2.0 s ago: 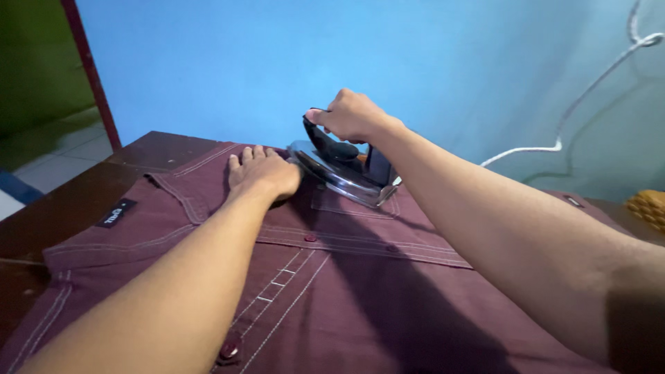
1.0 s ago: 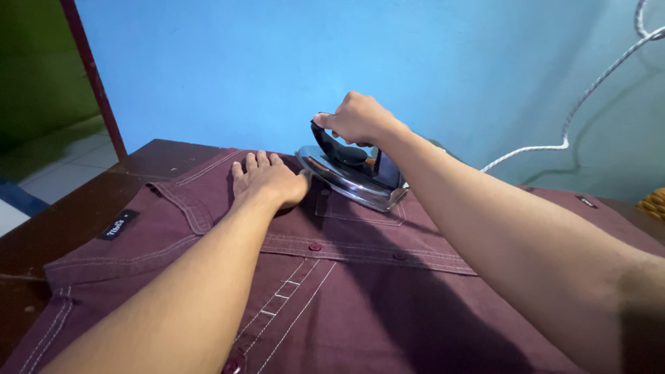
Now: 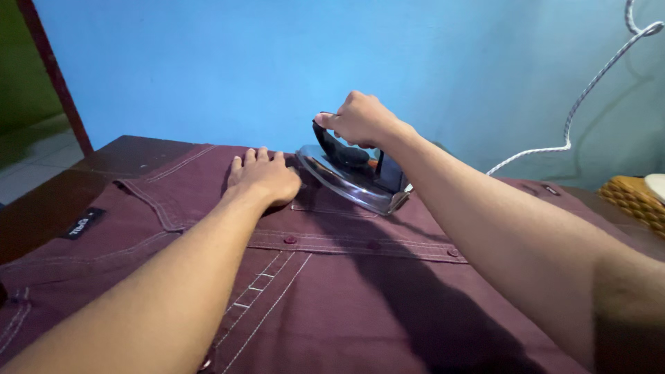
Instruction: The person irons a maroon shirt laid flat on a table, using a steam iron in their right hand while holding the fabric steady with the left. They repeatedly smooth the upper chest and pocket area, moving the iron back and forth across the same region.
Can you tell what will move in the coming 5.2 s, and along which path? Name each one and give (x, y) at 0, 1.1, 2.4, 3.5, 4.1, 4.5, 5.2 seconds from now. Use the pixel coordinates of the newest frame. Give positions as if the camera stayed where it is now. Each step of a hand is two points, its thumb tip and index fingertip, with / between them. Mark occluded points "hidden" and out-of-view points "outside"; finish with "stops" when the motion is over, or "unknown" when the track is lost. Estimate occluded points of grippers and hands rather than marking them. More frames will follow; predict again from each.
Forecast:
black and chrome iron: (353, 172) (365, 174) (373, 172) (373, 175) (376, 176) (378, 178) (391, 179)
left hand: (289, 170)/(277, 148) (292, 169)/(289, 151) (298, 172)/(292, 151) (302, 170)/(297, 152) (303, 171)/(303, 153) (304, 170)/(302, 153) (298, 169)/(297, 150)
right hand: (316, 117)/(345, 139) (327, 122)/(356, 139) (334, 114)/(365, 137) (338, 119)/(369, 141) (340, 121)/(367, 144) (341, 121)/(368, 143) (355, 125)/(383, 145)

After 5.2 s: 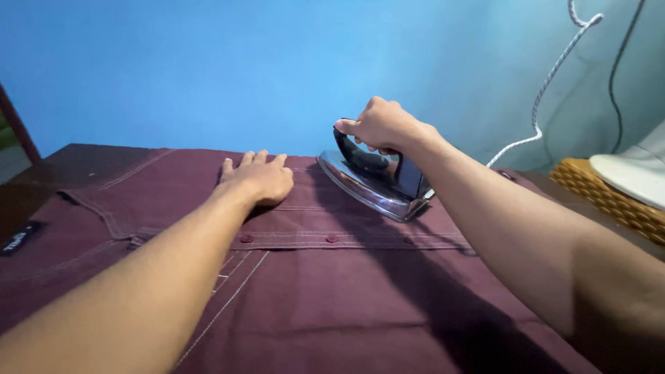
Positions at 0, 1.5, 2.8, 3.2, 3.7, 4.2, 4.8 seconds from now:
left hand: (282, 170)/(280, 151) (297, 169)/(289, 151) (311, 174)/(296, 150) (310, 176)/(307, 156) (321, 174)/(301, 156) (322, 178)/(304, 156) (326, 181)/(315, 160)
right hand: (337, 125)/(365, 144) (342, 126)/(367, 145) (352, 131)/(381, 152) (349, 122)/(377, 142) (342, 123)/(373, 140) (349, 125)/(375, 144) (346, 128)/(373, 146)

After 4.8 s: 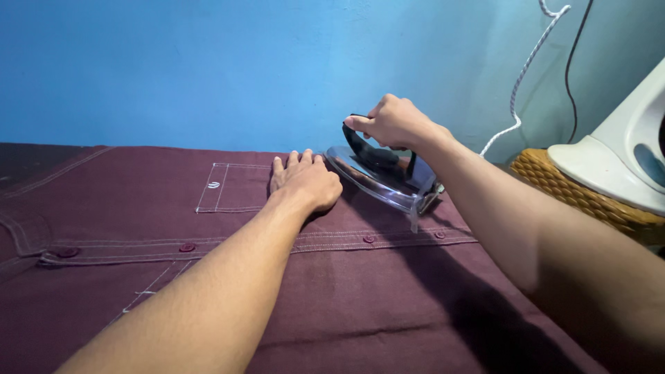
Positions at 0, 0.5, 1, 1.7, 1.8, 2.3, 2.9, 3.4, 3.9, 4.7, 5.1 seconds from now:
black and chrome iron: (381, 171) (379, 168) (380, 167) (379, 169) (379, 170) (388, 172) (381, 161) (394, 168) (386, 161) (392, 167) (392, 167)
maroon button-up shirt: (288, 243) (288, 243) (288, 243) (279, 245) (275, 246) (200, 256) stops
left hand: (329, 176)/(315, 155) (328, 176)/(313, 153) (328, 177)/(314, 153) (324, 175)/(314, 156) (321, 176)/(310, 154) (324, 158)/(300, 144) (330, 165)/(318, 145) (334, 163)/(323, 144) stops
right hand: (347, 122)/(374, 140) (345, 118)/(370, 136) (346, 118)/(372, 136) (342, 118)/(371, 137) (343, 120)/(372, 137) (352, 122)/(381, 139) (345, 111)/(373, 129) (359, 117)/(387, 136) (353, 111)/(380, 128) (359, 116)/(384, 136) (357, 116)/(383, 136)

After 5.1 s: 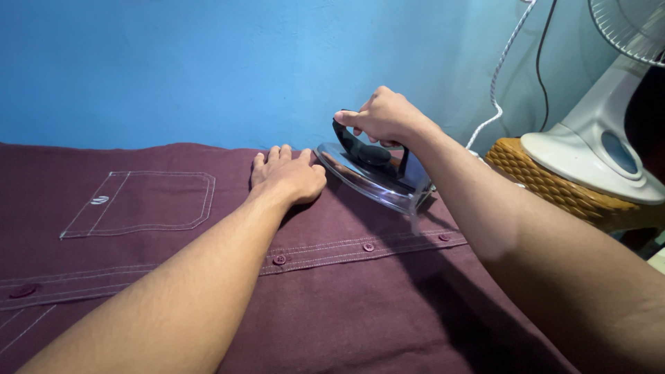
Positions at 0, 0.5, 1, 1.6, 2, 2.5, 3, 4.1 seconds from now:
black and chrome iron: (373, 168) (373, 163) (392, 174) (393, 166) (401, 172) (403, 168) (407, 173) (421, 167)
right hand: (336, 117)/(363, 136) (335, 110)/(362, 128) (359, 122)/(384, 140) (358, 119)/(381, 137) (362, 132)/(385, 138) (361, 123)/(385, 135) (369, 130)/(395, 149) (394, 129)/(420, 136)

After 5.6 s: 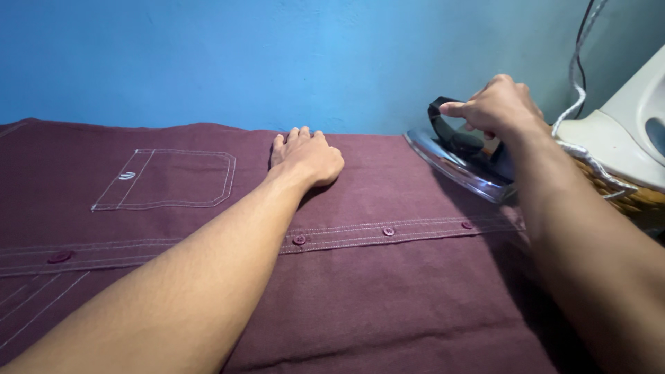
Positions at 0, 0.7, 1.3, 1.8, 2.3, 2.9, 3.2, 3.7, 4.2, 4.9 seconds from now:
black and chrome iron: (461, 155) (419, 153) (461, 158) (438, 169) (451, 182) (438, 162) (439, 152) (463, 155) (429, 152) (423, 154)
left hand: (327, 152)/(313, 131) (326, 154)/(321, 140) stops
right hand: (441, 112)/(467, 121) (393, 108)/(417, 111) (436, 115)/(459, 125) (416, 134)/(428, 145) (438, 152)/(448, 158) (413, 122)/(432, 131) (415, 107)/(445, 121) (447, 110)/(465, 127) (414, 109)/(424, 116) (408, 110)/(419, 117)

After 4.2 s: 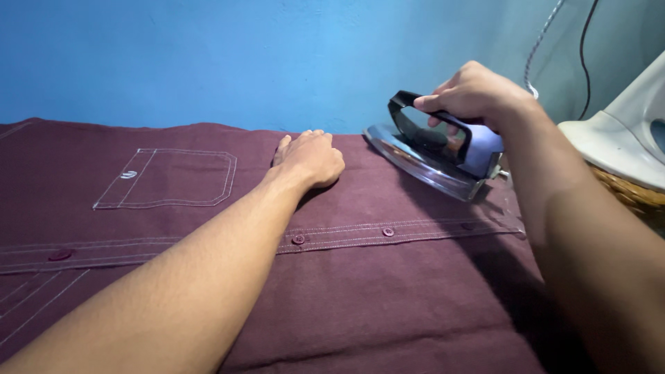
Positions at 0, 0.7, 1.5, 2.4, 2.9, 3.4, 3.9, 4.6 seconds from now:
black and chrome iron: (431, 150) (425, 151) (433, 151) (452, 150) (444, 148) (441, 147) (394, 150) (403, 148)
left hand: (330, 154)/(325, 142) (330, 154)/(326, 139) (328, 154)/(324, 140) (328, 155)/(322, 138) (323, 154)/(317, 139) (320, 148)/(316, 139) (326, 141)/(325, 131) (325, 148)/(321, 142)
right hand: (416, 106)/(426, 113) (410, 107)/(420, 114) (418, 105)/(432, 116) (439, 107)/(452, 113) (429, 105)/(443, 112) (422, 100)/(438, 110) (373, 105)/(386, 111) (385, 102)/(404, 115)

